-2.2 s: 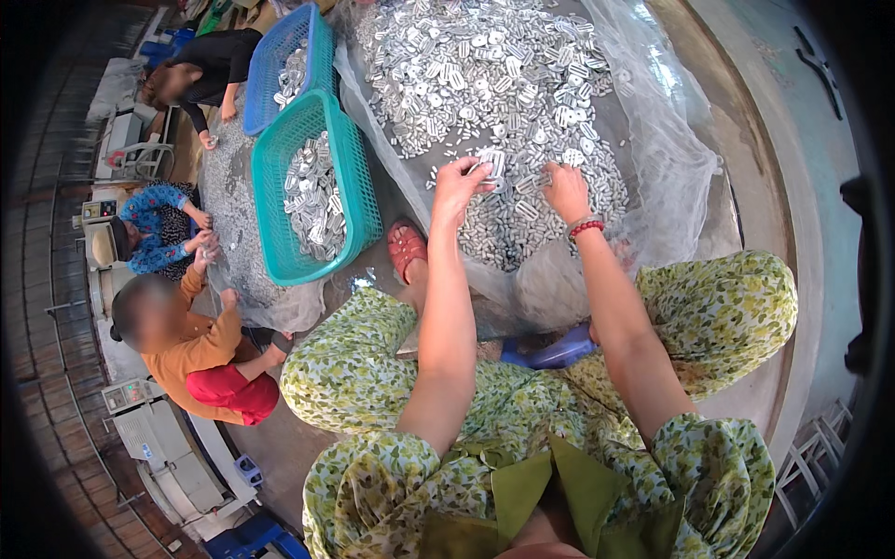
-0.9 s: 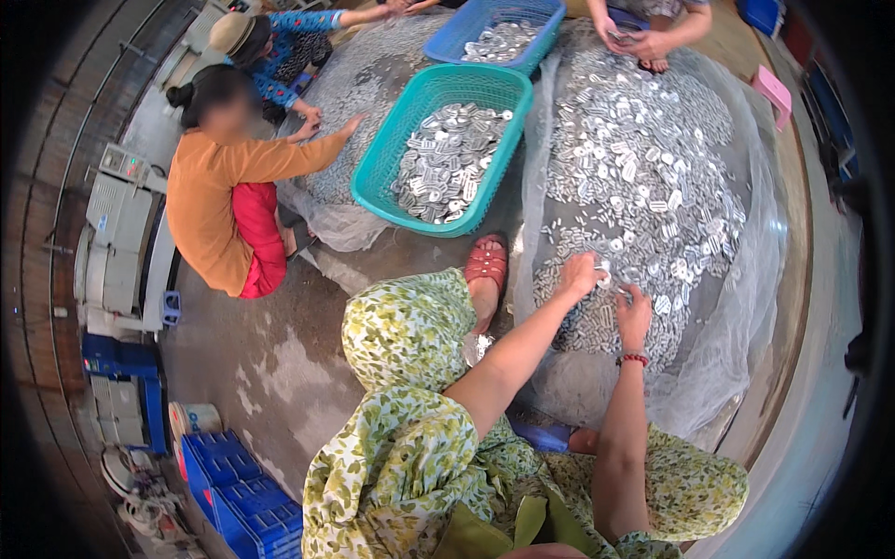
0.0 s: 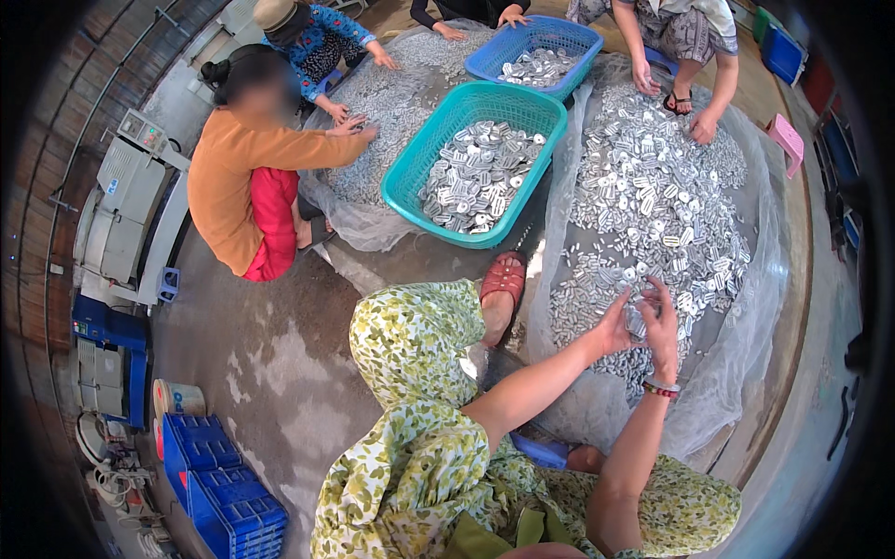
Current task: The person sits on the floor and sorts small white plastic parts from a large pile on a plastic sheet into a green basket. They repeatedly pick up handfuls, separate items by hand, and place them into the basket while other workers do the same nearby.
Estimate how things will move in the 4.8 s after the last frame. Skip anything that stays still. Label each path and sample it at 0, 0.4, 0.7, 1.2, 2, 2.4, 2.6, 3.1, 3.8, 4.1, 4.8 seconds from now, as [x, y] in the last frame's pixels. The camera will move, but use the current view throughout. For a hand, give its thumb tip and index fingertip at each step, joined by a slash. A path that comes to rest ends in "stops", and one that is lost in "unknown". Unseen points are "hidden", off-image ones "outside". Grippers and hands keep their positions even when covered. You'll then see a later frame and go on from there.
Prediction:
handful of flat silver parts: [636, 319] [551, 164] hidden hidden hidden hidden hidden hidden hidden hidden hidden
handful of flat silver parts: hidden hidden hidden [596, 298] [570, 268] [582, 266] [589, 264] [594, 256] [611, 282] [624, 308] hidden
small bunch of slotted silver plates: hidden hidden hidden hidden hidden hidden hidden [697, 335] [663, 321] hidden hidden
left hand: [628, 288]/[648, 302] [532, 163]/[569, 158] [625, 280]/[623, 259] [603, 284]/[605, 287] [586, 255]/[584, 250] [590, 282]/[588, 269] [594, 247]/[602, 245] [609, 265]/[607, 254] [606, 247]/[627, 267] [617, 288]/[634, 286] [598, 216]/[596, 209]
right hand: [643, 303]/[651, 281] [704, 291]/[713, 276] [630, 343]/[660, 308] [634, 327]/[642, 330] [637, 342]/[646, 336] [642, 344]/[656, 340] [656, 342]/[669, 343] [697, 339]/[697, 327] [669, 320]/[665, 311] [646, 317]/[640, 282] [672, 318]/[686, 299]

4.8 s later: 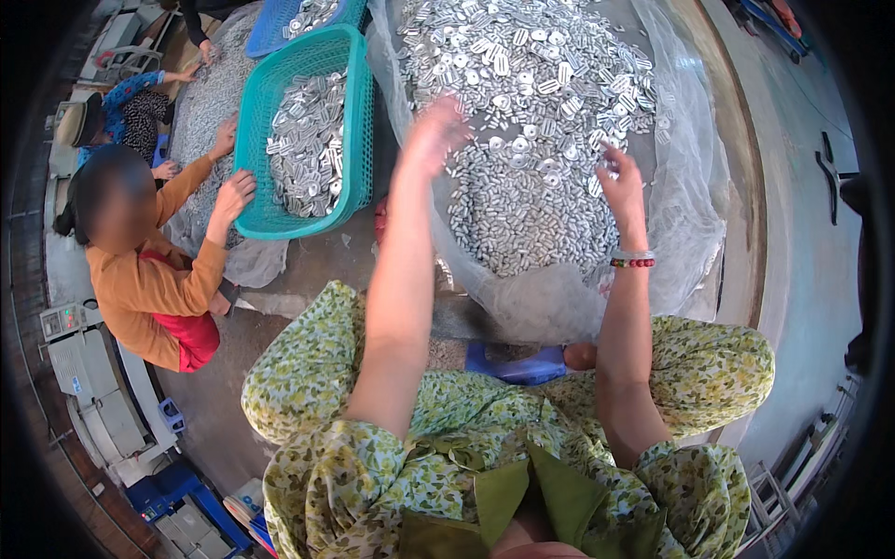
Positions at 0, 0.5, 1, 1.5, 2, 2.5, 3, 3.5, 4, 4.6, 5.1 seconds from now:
handful of flat silver parts: hidden [507, 165] [504, 165] [501, 165] [496, 179] [489, 161] [489, 157] [488, 153] [512, 180] hidden hidden
small bunch of slotted silver plates: hidden hidden [581, 187] [612, 191] [596, 192] [636, 194] [612, 195] hidden hidden hidden hidden
left hand: [447, 109]/[446, 101] [516, 170]/[516, 161] [533, 160]/[518, 143] [504, 147]/[511, 150] [507, 183]/[499, 175] [479, 136]/[493, 147] [517, 167]/[512, 161] [469, 136]/[486, 137] [513, 161]/[537, 155] [310, 146]/[326, 121] [486, 191]/[476, 166]
right hand: [593, 170]/[599, 142] [539, 195]/[546, 179] [587, 165]/[579, 169] [611, 166]/[610, 174] [584, 192]/[589, 198] [644, 180]/[630, 168] [623, 167]/[601, 161] [566, 183]/[575, 179] [528, 184]/[523, 166] [598, 148]/[602, 126] [612, 180]/[633, 178]

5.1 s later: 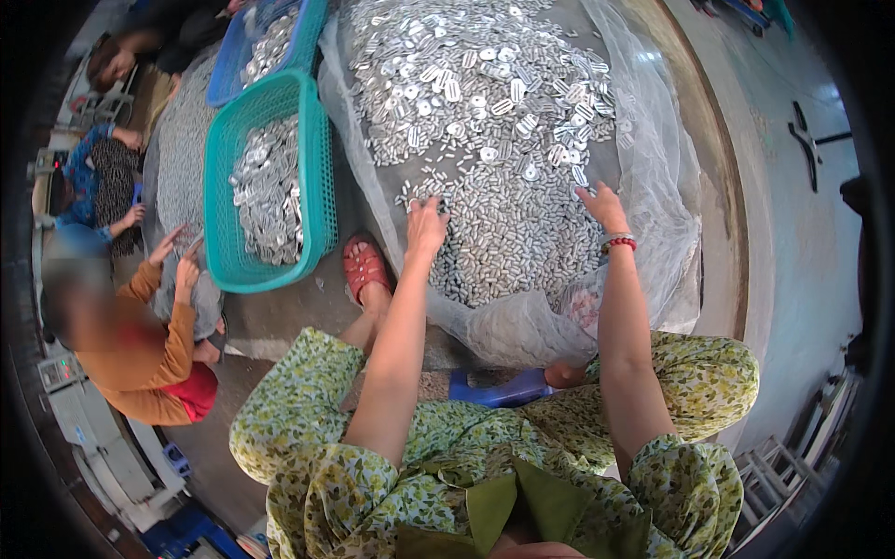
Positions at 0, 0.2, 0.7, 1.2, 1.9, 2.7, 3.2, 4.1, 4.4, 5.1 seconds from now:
slotted oval silver plate: hidden hidden hidden hidden [515, 223] [558, 243] [554, 219] [576, 207] [573, 217] [541, 207]
left hand: [447, 219]/[435, 196] [429, 221]/[415, 202] [445, 183]/[443, 170] [509, 166]/[504, 163] [517, 225]/[507, 233] [552, 255]/[550, 252] [544, 234]/[541, 212] [471, 203]/[452, 181] [533, 173]/[531, 164] [492, 173]/[489, 173]
right hand: [573, 191]/[595, 184] [556, 196]/[578, 191] [565, 171]/[578, 169] [533, 182]/[539, 182] [526, 227]/[514, 218] [570, 245]/[555, 235] [564, 212]/[561, 206] [580, 210]/[578, 205] [577, 216]/[576, 206] [545, 208]/[543, 202]

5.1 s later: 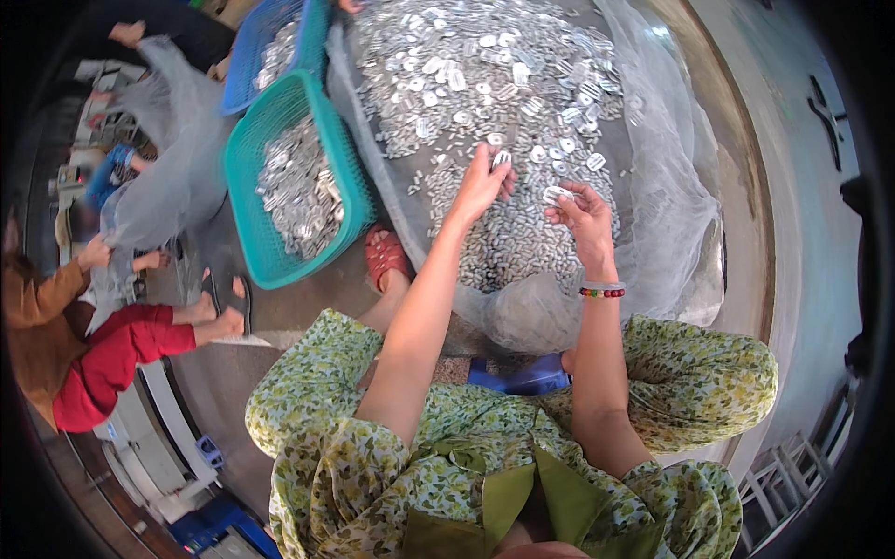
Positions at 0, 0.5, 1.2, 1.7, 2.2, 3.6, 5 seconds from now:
slotted oval silver plate: [557, 196] [457, 229] [440, 196] [438, 205] stops
slotted oval silver plate: [501, 162] [415, 234] [416, 223] hidden hidden hidden hidden
left hand: [506, 160]/[504, 160] [422, 232]/[425, 233] [419, 225]/[419, 226] [427, 229]/[420, 223] [426, 224]/[422, 222] [426, 215]/[421, 219] [437, 218]/[432, 216]
right hand: [561, 196]/[559, 189] [453, 223]/[452, 223] [441, 195]/[444, 193] [438, 199]/[436, 195] [432, 203]/[436, 196] [441, 193]/[437, 193] [437, 199]/[433, 195]

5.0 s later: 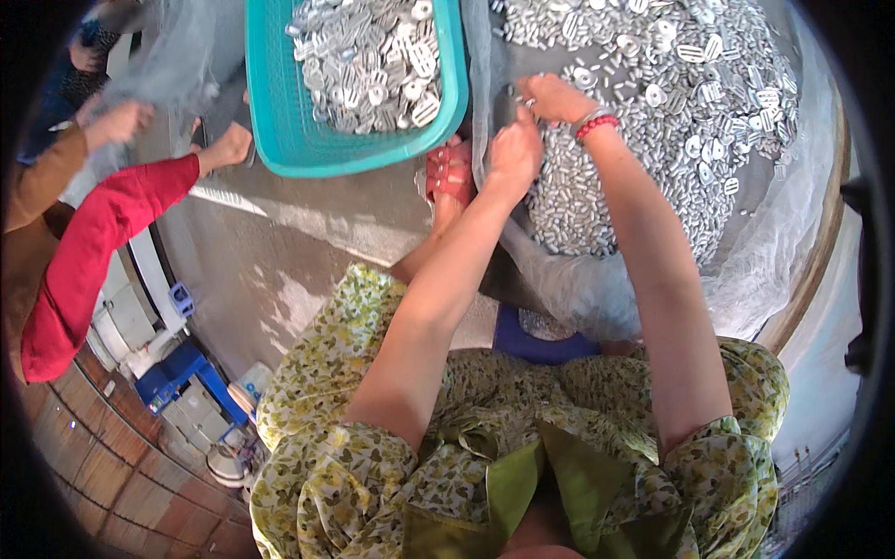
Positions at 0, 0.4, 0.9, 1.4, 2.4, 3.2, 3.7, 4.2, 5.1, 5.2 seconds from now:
slotted oval silver plate: [526, 103] [528, 109] [573, 128] [633, 154] [525, 109] [526, 105] [526, 102] [607, 160] hidden hidden
left hand: [529, 129]/[520, 122] [508, 115]/[504, 110] [556, 130]/[566, 106] [607, 151]/[610, 140] [510, 125]/[503, 124] [523, 132]/[519, 124] [500, 103]/[497, 97] [614, 163]/[614, 154] [586, 135]/[572, 119] [585, 137]/[572, 118]
right hand: [534, 104]/[526, 95] [539, 100]/[533, 96] [596, 133]/[589, 120] [654, 162]/[648, 150] [531, 103]/[525, 93] [521, 103]/[526, 103] [535, 94]/[532, 89] [686, 151]/[660, 122] [740, 187]/[730, 169] [741, 188]/[731, 171]

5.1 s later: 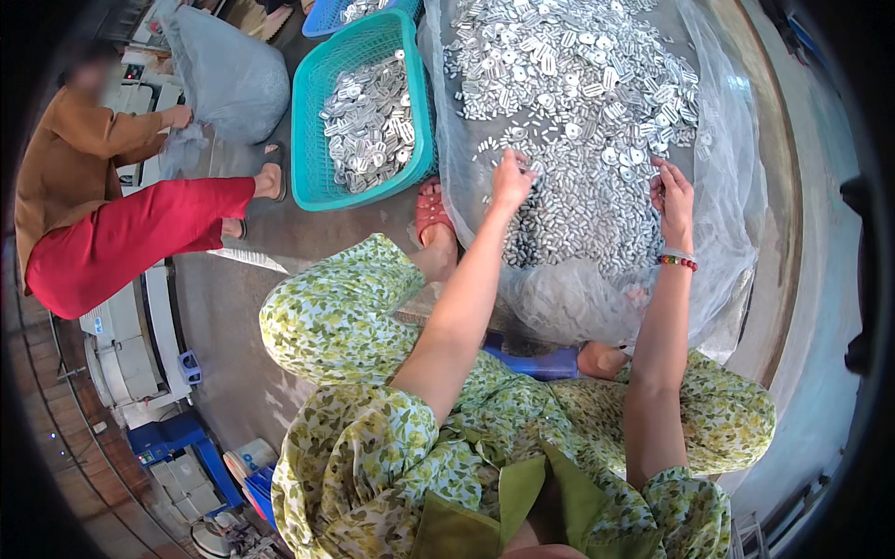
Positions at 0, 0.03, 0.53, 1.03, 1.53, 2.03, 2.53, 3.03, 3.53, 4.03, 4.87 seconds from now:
left hand: [533, 173]/[520, 163] [532, 174]/[520, 162] [380, 112]/[350, 92] [485, 171]/[490, 164] [438, 187]/[440, 181] [373, 259]/[365, 254] [625, 182]/[632, 163] [576, 185]/[588, 178] [553, 169]/[554, 140] [573, 179]/[569, 164] [571, 152]/[559, 140]
right hand: [662, 167]/[652, 159] [663, 168]/[653, 160] [665, 154]/[654, 147] [673, 161]/[663, 154] [688, 167]/[680, 159] [665, 173]/[672, 179] [646, 183]/[657, 176] [605, 191]/[604, 180] [627, 193]/[631, 178] [667, 189]/[657, 182] [658, 195]/[642, 188]

